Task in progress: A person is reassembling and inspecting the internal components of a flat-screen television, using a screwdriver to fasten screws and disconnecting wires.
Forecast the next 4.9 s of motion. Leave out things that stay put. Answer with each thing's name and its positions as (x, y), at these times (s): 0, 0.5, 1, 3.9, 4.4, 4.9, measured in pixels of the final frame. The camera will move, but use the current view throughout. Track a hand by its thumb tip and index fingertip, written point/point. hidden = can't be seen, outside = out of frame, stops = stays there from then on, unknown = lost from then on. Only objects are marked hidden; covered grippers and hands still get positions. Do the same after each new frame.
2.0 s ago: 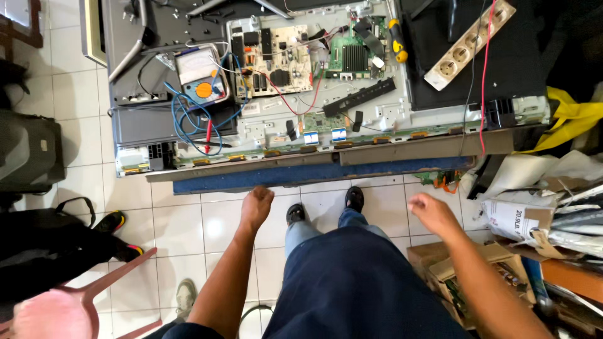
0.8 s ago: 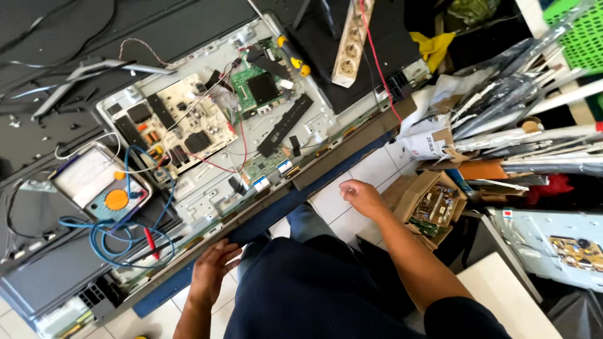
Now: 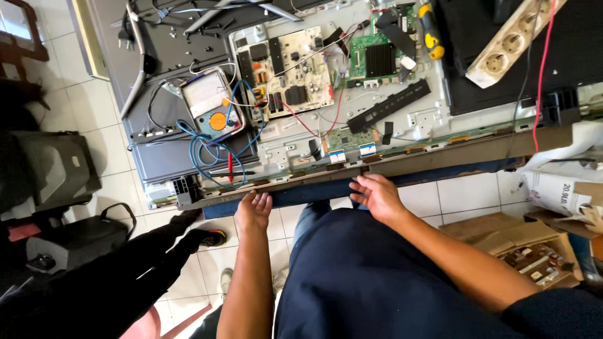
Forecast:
right hand: (358, 177)/(360, 175) (344, 174)/(349, 179) (344, 174)/(348, 178) unknown

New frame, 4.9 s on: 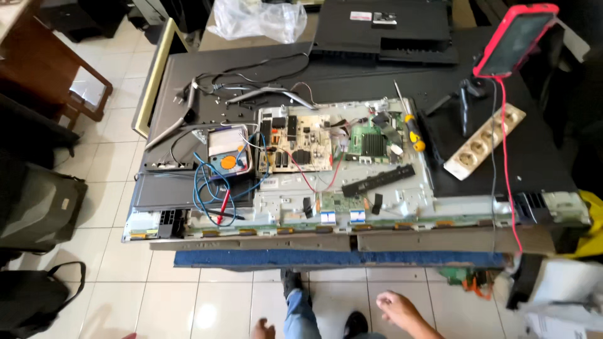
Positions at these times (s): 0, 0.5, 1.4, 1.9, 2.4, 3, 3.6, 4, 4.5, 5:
yellow and black screwdriver: (410, 122) (410, 122) (398, 111) (433, 59) (447, 111) (333, 173) (341, 181) (340, 175) (339, 182) (341, 180)
analog multimeter with leads: (229, 152) (229, 152) (229, 152) (229, 152) (229, 152) (217, 147) (208, 152) stops
red and white wire harness: (309, 132) (309, 132) (309, 132) (291, 100) (390, 165) (362, 157) stops
right hand: (379, 306)/(378, 306) outside (405, 141)/(415, 136) (459, 64)/(468, 59) (414, 75)/(410, 77) (313, 147)/(316, 144) (313, 146)/(326, 143) (316, 154)/(330, 151) (323, 162)/(333, 153) (324, 159)/(332, 150)

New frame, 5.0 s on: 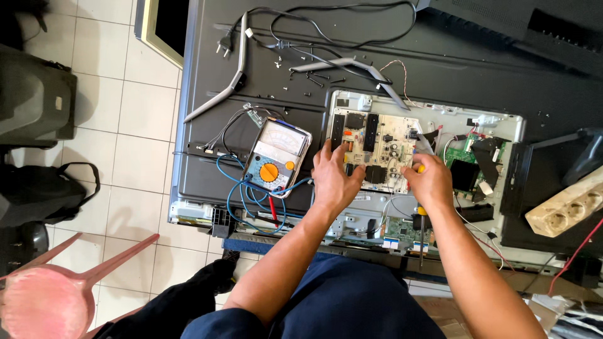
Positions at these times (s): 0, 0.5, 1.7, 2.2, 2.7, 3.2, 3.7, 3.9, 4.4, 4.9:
yellow and black screwdriver: (421, 213) (424, 213) (482, 265) (510, 277) (525, 265) (561, 242) (567, 265) (572, 270) (557, 197) (541, 106)
small silver screw: hidden hidden hidden hidden hidden hidden (409, 218) (409, 222) (435, 166) (461, 109)
left hand: (362, 169)/(346, 147) (360, 171)/(347, 151) (272, 57)/(271, 58) (271, 68)/(271, 65) (279, 72)/(271, 70) (374, 172)/(377, 172) (404, 224)/(405, 197) (406, 228)/(408, 203) (410, 177)/(413, 153) (423, 173)/(423, 143)
right hand: (402, 173)/(413, 161) (403, 173)/(414, 162) (505, 229)/(497, 230) (530, 278)/(515, 257) (553, 276)/(564, 254) outside outside outside (560, 213)/outside (549, 103)/(584, 86)

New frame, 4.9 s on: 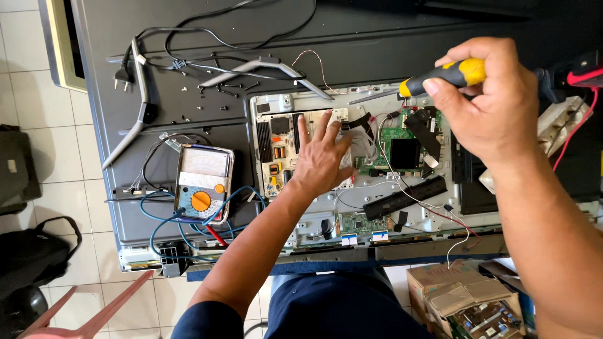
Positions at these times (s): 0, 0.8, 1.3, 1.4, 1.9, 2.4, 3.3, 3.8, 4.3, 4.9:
yellow and black screwdriver: (424, 84) (403, 87) (394, 88) (390, 88) (355, 89) (368, 95) (360, 87) (362, 85) (361, 84) (354, 91)
small silver screw: (350, 104) (339, 108) (334, 110) (333, 109) hidden hidden hidden hidden hidden hidden
left hand: (357, 167)/(351, 134) (345, 195)/(348, 140) (344, 195)/(347, 139) (344, 195)/(347, 139) (358, 103)/(345, 81) (359, 103)/(349, 101) (273, 165)/(275, 162) (203, 112)/(205, 103) (196, 105)/(197, 106) (299, 218)/(301, 218)
right hand: (431, 79)/(458, 53) (409, 84)/(433, 59) (401, 85)/(422, 59) (396, 86)/(411, 60) (358, 99)/(363, 69) (371, 107)/(367, 73) (360, 95)/(353, 62) (377, 96)/(365, 61) (359, 91)/(369, 53) (359, 99)/(357, 57)

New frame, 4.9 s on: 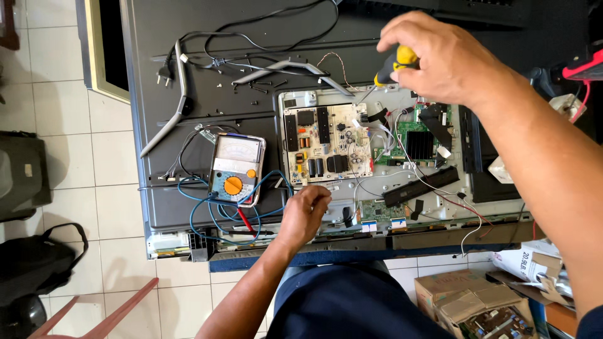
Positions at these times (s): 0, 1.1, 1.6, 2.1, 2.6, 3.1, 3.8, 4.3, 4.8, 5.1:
yellow and black screwdriver: (386, 73) (363, 128) (331, 172) (315, 182) (300, 190) (292, 192) (289, 197) (291, 199) (292, 188) (294, 182)
small silver screw: (327, 196) (290, 194) (286, 191) (289, 192) hidden hidden hidden hidden hidden hidden
left hand: (328, 198)/(329, 198) (288, 197)/(287, 196) (287, 195)/(282, 188) (288, 199)/(284, 191) (291, 203)/(285, 173) (295, 191)/(292, 175) (299, 189)/(290, 184) (297, 189)/(297, 183) (208, 130)/(212, 127) (217, 115)/(218, 112)
right hand: (391, 80)/(390, 45) (372, 109)/(392, 86) (341, 161)/(350, 139) (322, 183)/(326, 155) (307, 195)/(296, 181) (279, 205)/(286, 189) (293, 210)/(291, 184) (292, 218)/(300, 191) (306, 207)/(295, 194) (322, 206)/(296, 180)

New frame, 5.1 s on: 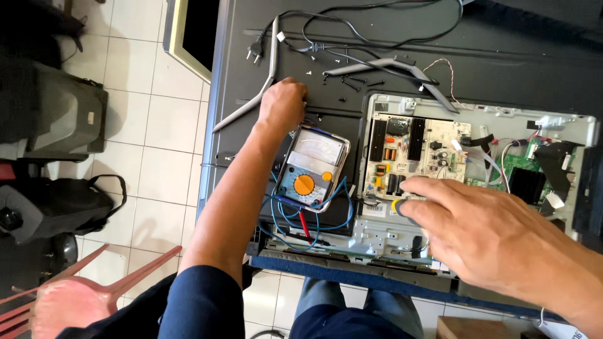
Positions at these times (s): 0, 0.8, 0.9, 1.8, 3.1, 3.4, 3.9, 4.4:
yellow and black screwdriver: (400, 207) (401, 204) (400, 203) (407, 206) (409, 199) (409, 205) (465, 218) outside
small silver screw: hidden hidden hidden hidden (358, 221) (370, 227) (386, 217) (467, 220)
left hand: (298, 105)/(301, 102) (320, 115)/(321, 119) (317, 114)/(318, 118) (308, 58)/(310, 58) (356, 223)/(357, 219) (369, 229)/(369, 227) (386, 222)/(384, 222) (460, 226)/(458, 211)
right hand: (430, 243)/(407, 206) (409, 227)/(417, 210) (419, 233)/(412, 212) (425, 244)/(407, 213) (401, 226)/(412, 189) (408, 221)/(402, 194) (465, 227)/(485, 208) outside

